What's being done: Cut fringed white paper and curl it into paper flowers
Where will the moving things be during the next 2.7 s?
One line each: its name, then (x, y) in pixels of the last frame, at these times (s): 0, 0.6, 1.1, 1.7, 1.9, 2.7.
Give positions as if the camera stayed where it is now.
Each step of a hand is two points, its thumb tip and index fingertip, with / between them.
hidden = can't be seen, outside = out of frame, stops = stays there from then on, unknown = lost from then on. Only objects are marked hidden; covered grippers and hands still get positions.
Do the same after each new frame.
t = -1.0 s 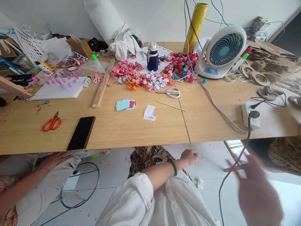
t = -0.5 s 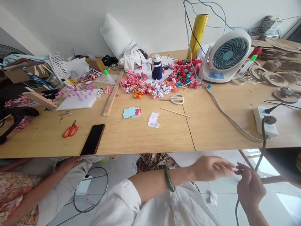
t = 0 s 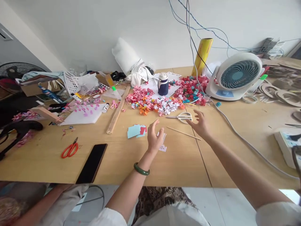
navy and white water bottle: (163, 85) (163, 83) (165, 81) (172, 90) (178, 117) (186, 174)
left hand: (163, 128)/(160, 120) (158, 127)/(154, 119) (156, 126)/(153, 118) (155, 124)/(150, 116) (162, 126)/(151, 107) (194, 169)/(175, 131)
right hand: (187, 118)/(192, 110) (161, 88)/(173, 81) (162, 84)/(171, 77) (169, 97)/(175, 86) (176, 129)/(180, 111) (180, 183)/(183, 152)

